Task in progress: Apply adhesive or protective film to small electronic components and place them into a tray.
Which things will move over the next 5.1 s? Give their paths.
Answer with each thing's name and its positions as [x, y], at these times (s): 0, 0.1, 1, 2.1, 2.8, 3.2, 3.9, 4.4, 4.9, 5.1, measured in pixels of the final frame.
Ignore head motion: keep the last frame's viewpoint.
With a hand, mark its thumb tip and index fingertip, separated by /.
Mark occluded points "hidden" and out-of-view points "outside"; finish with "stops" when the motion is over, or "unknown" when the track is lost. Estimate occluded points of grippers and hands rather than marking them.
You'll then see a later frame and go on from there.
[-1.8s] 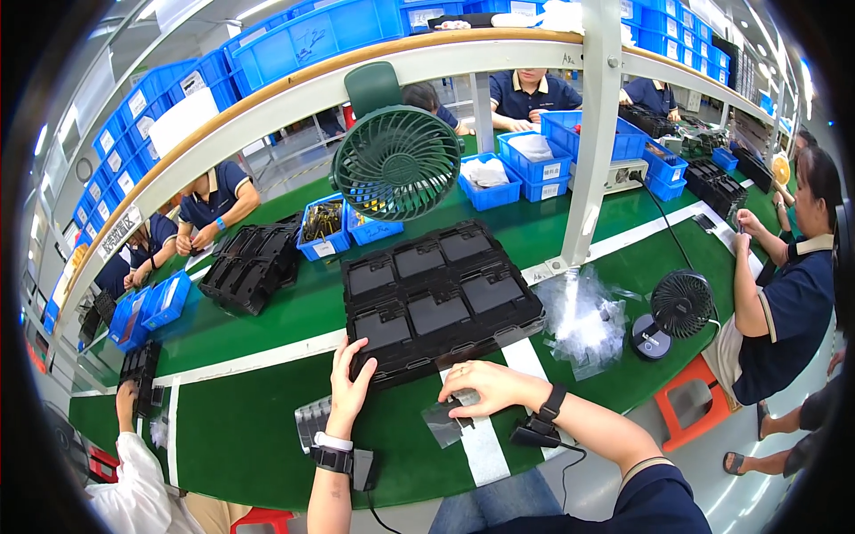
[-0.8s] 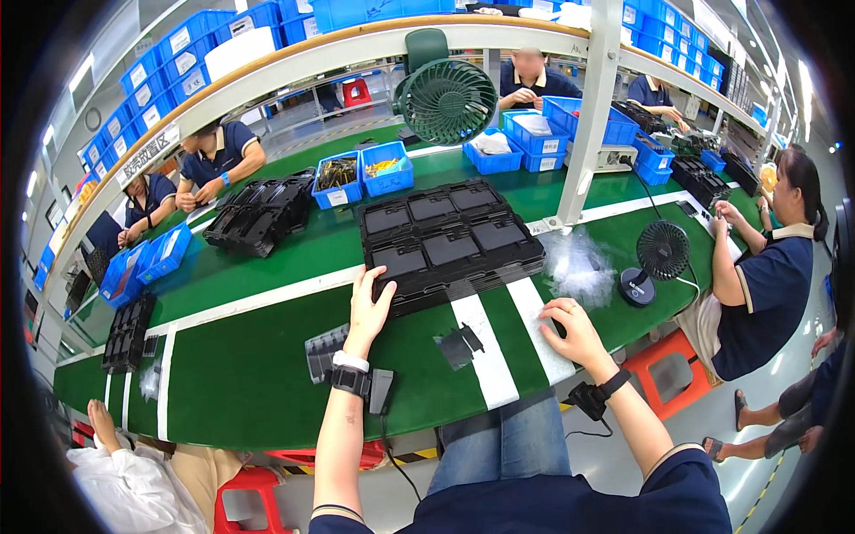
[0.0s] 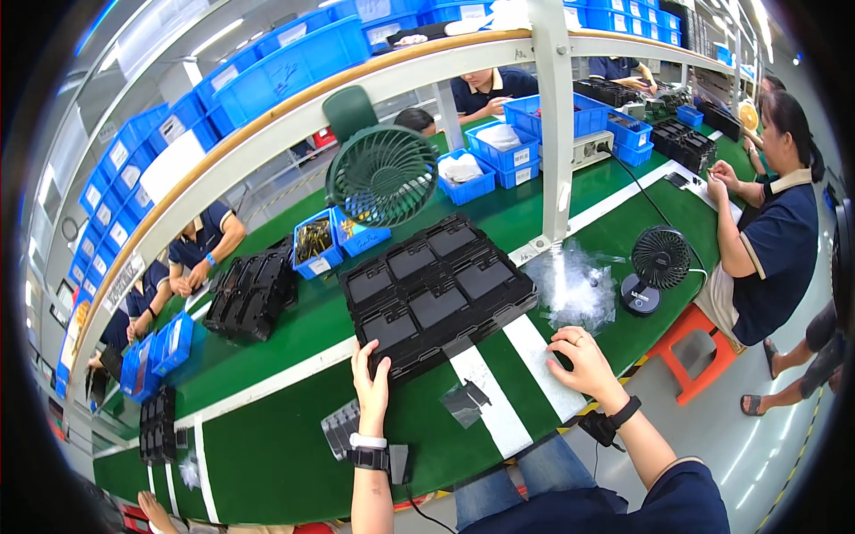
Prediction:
right hand: [551, 363]/[552, 351] [551, 364]/[553, 351] [541, 365]/[542, 354] [526, 382]/[517, 373] [467, 382]/[462, 378] [471, 393]/[460, 382] stops

